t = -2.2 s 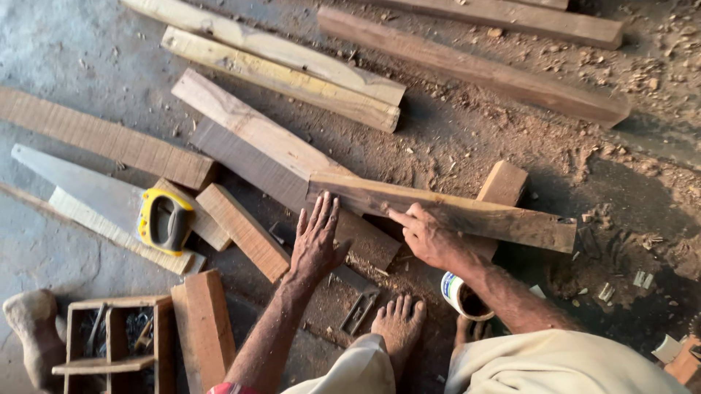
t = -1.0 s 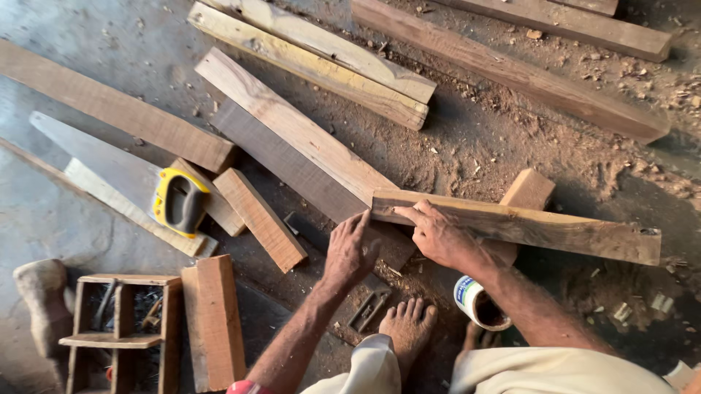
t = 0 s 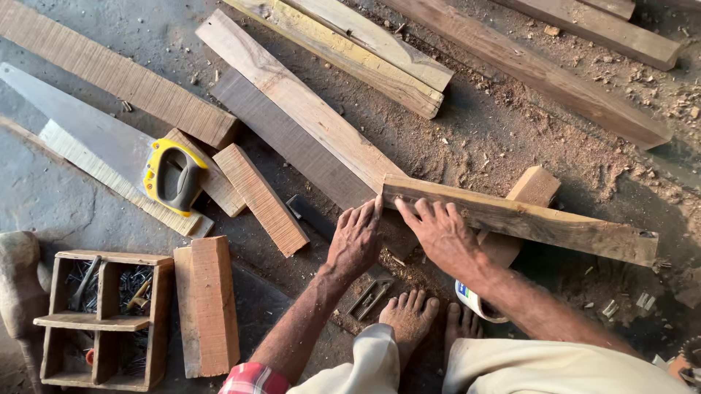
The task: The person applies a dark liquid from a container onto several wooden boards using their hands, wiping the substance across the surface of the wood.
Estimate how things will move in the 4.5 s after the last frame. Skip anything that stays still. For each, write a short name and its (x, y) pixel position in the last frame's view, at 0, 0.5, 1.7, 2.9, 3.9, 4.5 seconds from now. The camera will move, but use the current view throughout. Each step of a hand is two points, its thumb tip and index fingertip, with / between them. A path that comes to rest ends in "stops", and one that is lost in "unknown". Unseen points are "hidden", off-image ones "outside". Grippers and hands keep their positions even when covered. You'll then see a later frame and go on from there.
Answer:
dark-grained wooden board: (519, 221) (518, 222) (520, 220) (523, 222) (502, 219) (499, 220)
left hand: (377, 236)/(375, 196) (379, 239)/(374, 197) (374, 232)/(379, 195) (370, 230)/(379, 196) (377, 225)/(397, 194) (328, 196)/(315, 176)
right hand: (429, 218)/(404, 196) (397, 235)/(398, 194) (424, 214)/(400, 193) (418, 213)/(404, 208) (605, 272)/(596, 256) (574, 277)/(585, 263)

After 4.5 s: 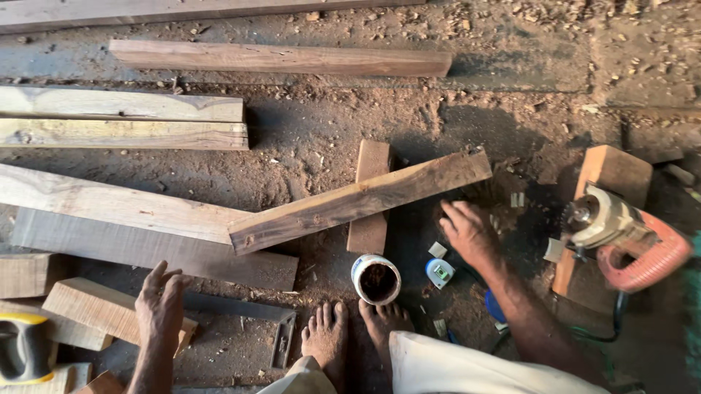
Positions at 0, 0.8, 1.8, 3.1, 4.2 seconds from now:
dark-grained wooden board: (361, 201) (371, 197) (375, 196) (373, 191) (378, 190)
left hand: (179, 276)/(162, 262) (201, 280)/(181, 259) (304, 270)/(268, 232) (262, 270)/(245, 232) (270, 260)/(249, 224)
right hand: (444, 217)/(447, 199) (261, 239)/(260, 240) (370, 214)/(373, 181) (337, 250)/(331, 223) (341, 217)/(335, 213)

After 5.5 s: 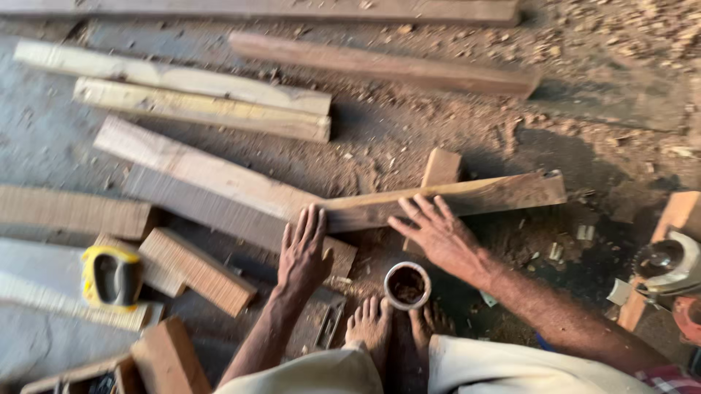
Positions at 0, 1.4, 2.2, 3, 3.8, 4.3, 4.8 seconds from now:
dark-grained wooden board: (440, 201) (434, 204) (435, 203) (425, 204) (340, 194) stops
white plastic jar of dark liquid: (407, 286) (407, 286) (407, 286) (407, 286) (407, 286) (441, 293) (445, 293)
left hand: (330, 254)/(319, 213) (355, 252)/(378, 216) (321, 253)/(311, 216) (345, 244)/(317, 204) (327, 224)/(310, 179) (429, 320)/(443, 268) (431, 317)/(447, 270)
right hand: (424, 235)/(390, 218) (534, 244)/(539, 229) (408, 235)/(415, 202) (576, 211)/(617, 197) (555, 236)/(557, 224) (439, 334)/(441, 318) (451, 316)/(440, 302)

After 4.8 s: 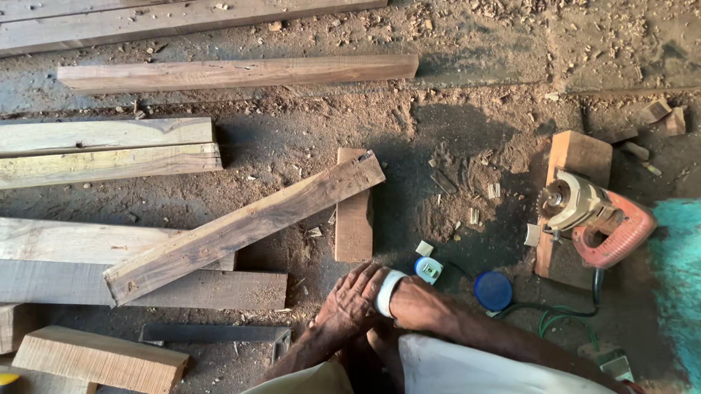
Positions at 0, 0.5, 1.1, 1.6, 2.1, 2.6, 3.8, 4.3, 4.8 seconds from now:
white plastic jar of dark liquid: (383, 291) (374, 292) (357, 291) stops
left hand: (377, 317)/(379, 268) (379, 322)/(368, 266) (287, 224)/(260, 183) (285, 217)/(256, 185) (287, 219)/(257, 186) stops
right hand: (396, 310)/(383, 299) (386, 310)/(378, 302) (418, 235)/(410, 213) (405, 234)/(395, 215) (374, 179)/(363, 149) (386, 172)/(369, 161) (383, 167)/(361, 158) (394, 155)/(368, 142) (389, 162)/(363, 156)

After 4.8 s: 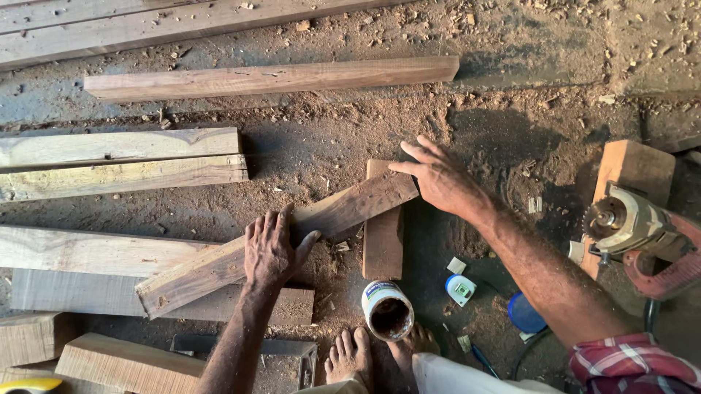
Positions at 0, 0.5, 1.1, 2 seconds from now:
right hand: (425, 176)/(396, 168) (431, 190)/(397, 173) (423, 192)/(389, 174) (402, 192)/(390, 168)

